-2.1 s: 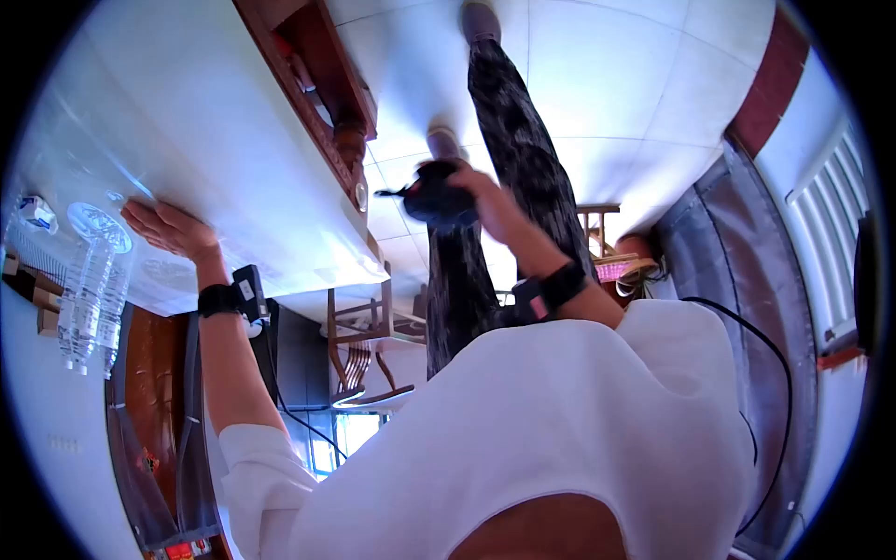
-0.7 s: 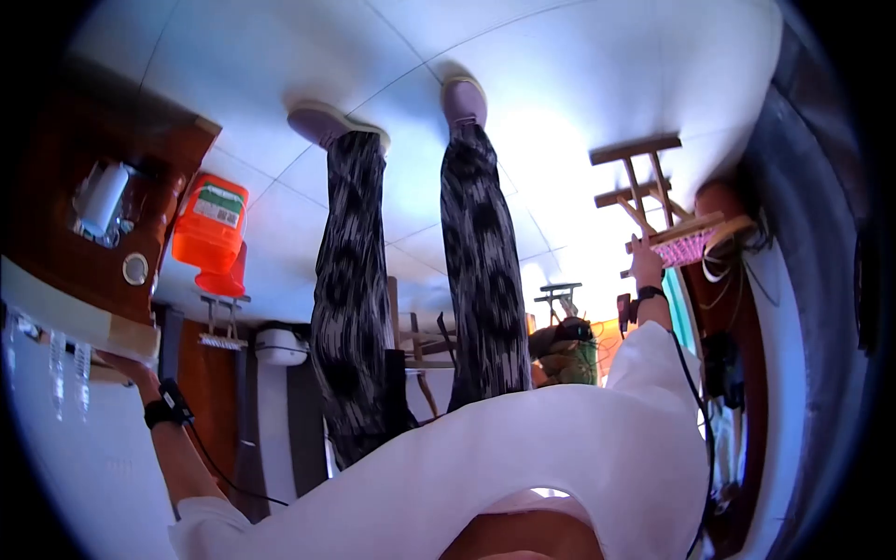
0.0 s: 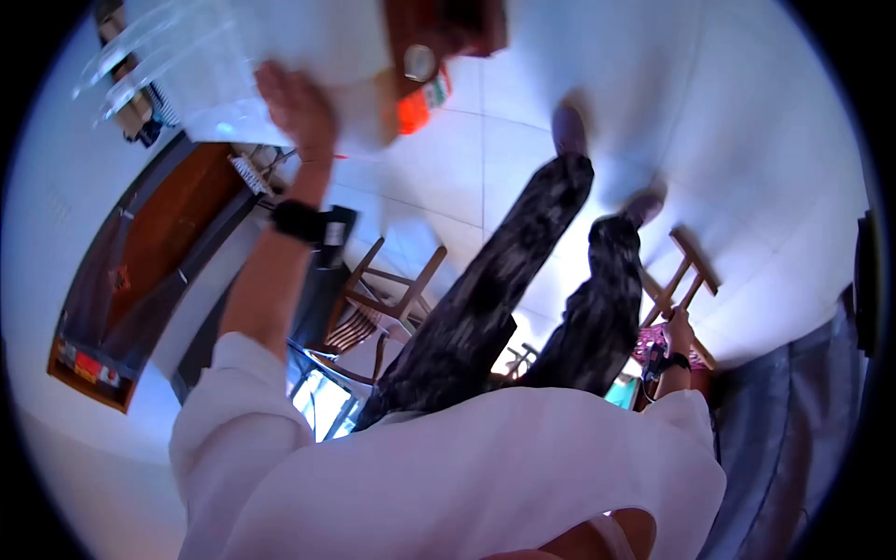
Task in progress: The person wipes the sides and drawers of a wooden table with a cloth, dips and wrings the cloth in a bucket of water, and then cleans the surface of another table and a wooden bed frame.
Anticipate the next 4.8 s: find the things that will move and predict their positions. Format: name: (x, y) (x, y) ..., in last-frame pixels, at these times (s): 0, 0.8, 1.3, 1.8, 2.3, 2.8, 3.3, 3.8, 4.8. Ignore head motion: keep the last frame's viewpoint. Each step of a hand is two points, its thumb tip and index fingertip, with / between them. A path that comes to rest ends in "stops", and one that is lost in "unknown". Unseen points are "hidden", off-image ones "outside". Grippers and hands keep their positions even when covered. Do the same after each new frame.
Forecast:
dark cleaning cloth: hidden hidden hidden hidden hidden (393, 36) (394, 104) (406, 169) (436, 176)
wooden folding stool with pink woven seat: (672, 305) (612, 267) (699, 294) hidden hidden hidden hidden hidden hidden
left hand: (300, 78)/(269, 66) (279, 144)/(244, 118) (287, 144)/(262, 120) (289, 145)/(258, 122) (279, 160)/(239, 138) (279, 146)/(232, 132) (269, 147)/(228, 135) unknown
right hand: (670, 317)/(673, 310) (702, 299)/(708, 289) (751, 163)/(755, 163) (714, 71)/(717, 78) unknown

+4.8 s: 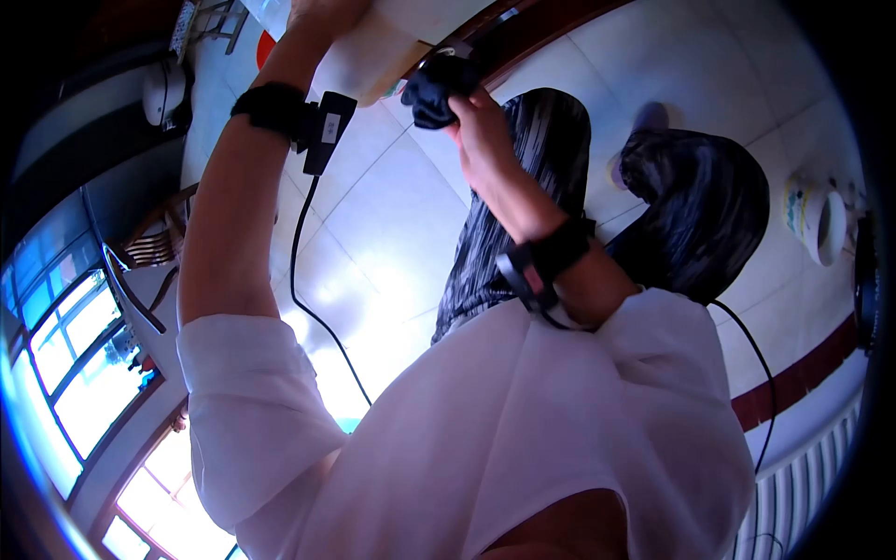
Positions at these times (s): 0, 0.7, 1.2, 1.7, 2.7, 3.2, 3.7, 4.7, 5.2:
dark cleaning cloth: (438, 88) (393, 111) (396, 110) (402, 107) (404, 107) (403, 107) (402, 107) (415, 99) (412, 100)
right hand: (446, 86)/(448, 73) (395, 92)/(399, 83) (388, 100)/(398, 82) (394, 96)/(397, 79) (394, 104)/(392, 88) unknown

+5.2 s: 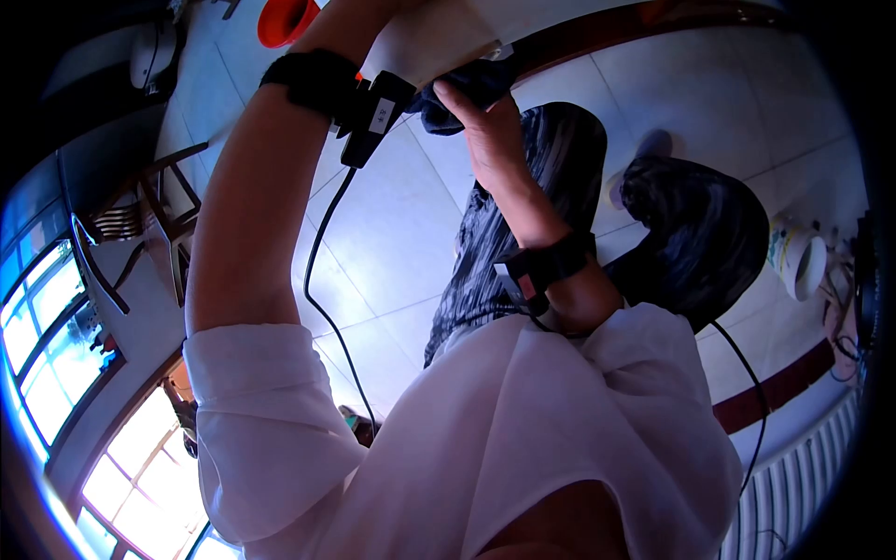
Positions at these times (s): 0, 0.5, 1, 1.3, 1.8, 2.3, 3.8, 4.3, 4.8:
dark cleaning cloth: (459, 95) (455, 95) (490, 81) (484, 79) (785, 120) (671, 71) (512, 68) (555, 59) (505, 64)
right hand: (443, 91)/(451, 65) (438, 86)/(450, 63) (483, 89)/(488, 62) (465, 74)/(478, 58) (804, 134)/(791, 105) (667, 78)/(673, 62) (526, 69)/(515, 55) (565, 64)/(558, 43) (513, 50)/(501, 43)

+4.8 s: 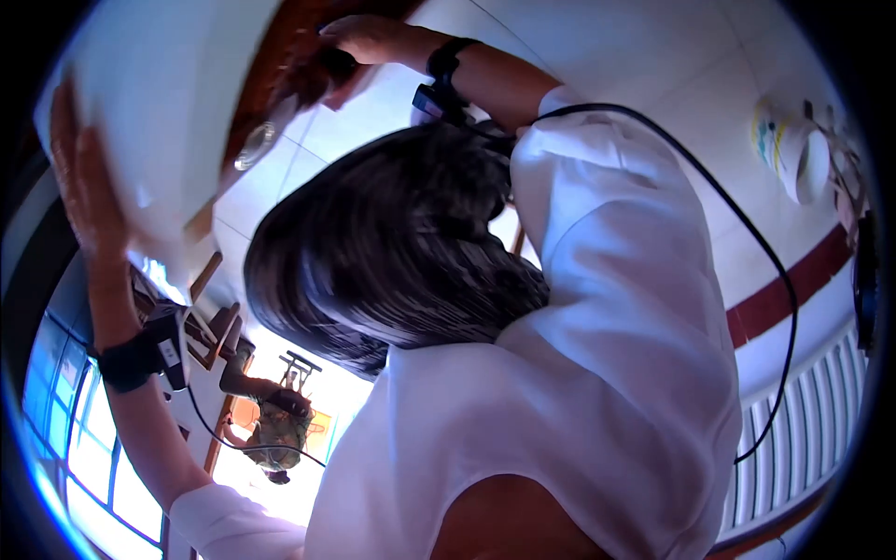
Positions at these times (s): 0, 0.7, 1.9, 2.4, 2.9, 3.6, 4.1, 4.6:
dark cleaning cloth: (333, 64) (321, 79) (362, 61) (357, 25) outside outside hidden hidden
left hand: (127, 151)/(89, 93) (104, 151)/(79, 84) (88, 148)/(67, 86) unknown
right hand: (333, 44)/(315, 46) (322, 62)/(299, 43) (378, 53)/(369, 50) (404, 36)/(373, 27) outside outside unknown

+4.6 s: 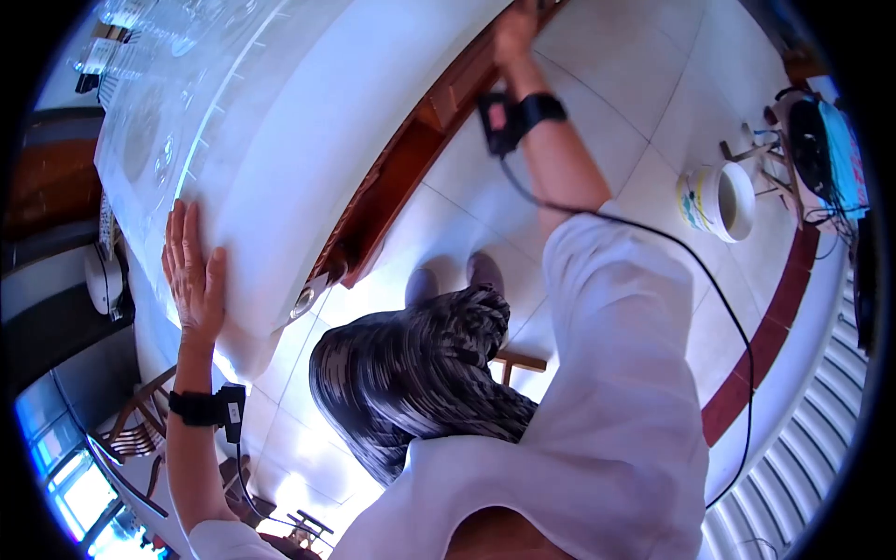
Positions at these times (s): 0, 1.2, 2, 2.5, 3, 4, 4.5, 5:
dark cleaning cloth: hidden (332, 261) (366, 196) (387, 165) (415, 249) (261, 322) (644, 229) (596, 237)
right hand: outside (346, 289)/(317, 289) (377, 211)/(346, 216) (376, 182)/(370, 148) (433, 228)/(422, 200) (242, 318)/(258, 279) (669, 227)/(646, 197) (605, 230)/(588, 220)

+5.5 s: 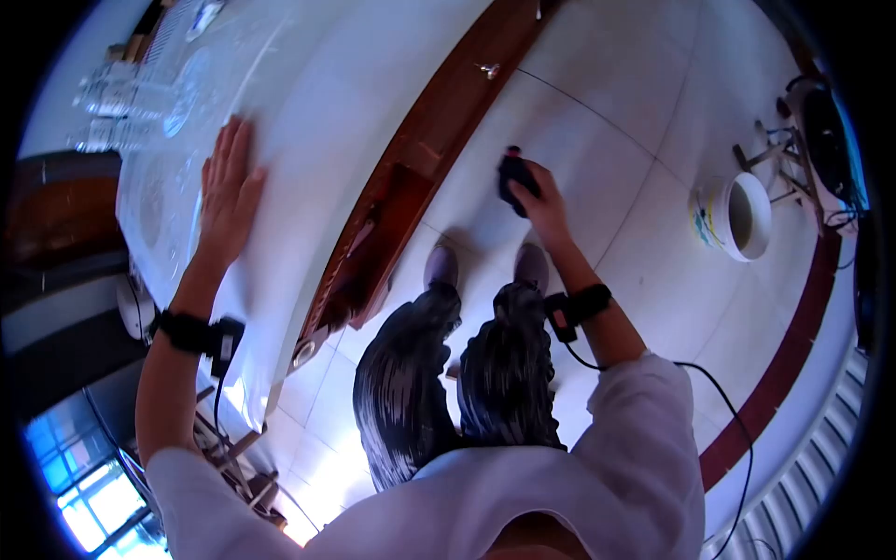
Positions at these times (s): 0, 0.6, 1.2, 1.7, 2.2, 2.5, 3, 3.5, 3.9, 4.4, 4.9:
dark cleaning cloth: (517, 182) (476, 51) hidden hidden (518, 50) (524, 13) (525, 18) (463, 115) (463, 127) (463, 141) (455, 141)
right hand: (512, 185)/(522, 163) (468, 55)/(479, 43) outside outside (513, 57)/(523, 37) (519, 19)/outside (507, 24)/outside (450, 153)/(443, 120) (527, 36)/(541, 17) (457, 169)/(460, 141) (442, 150)/(455, 136)

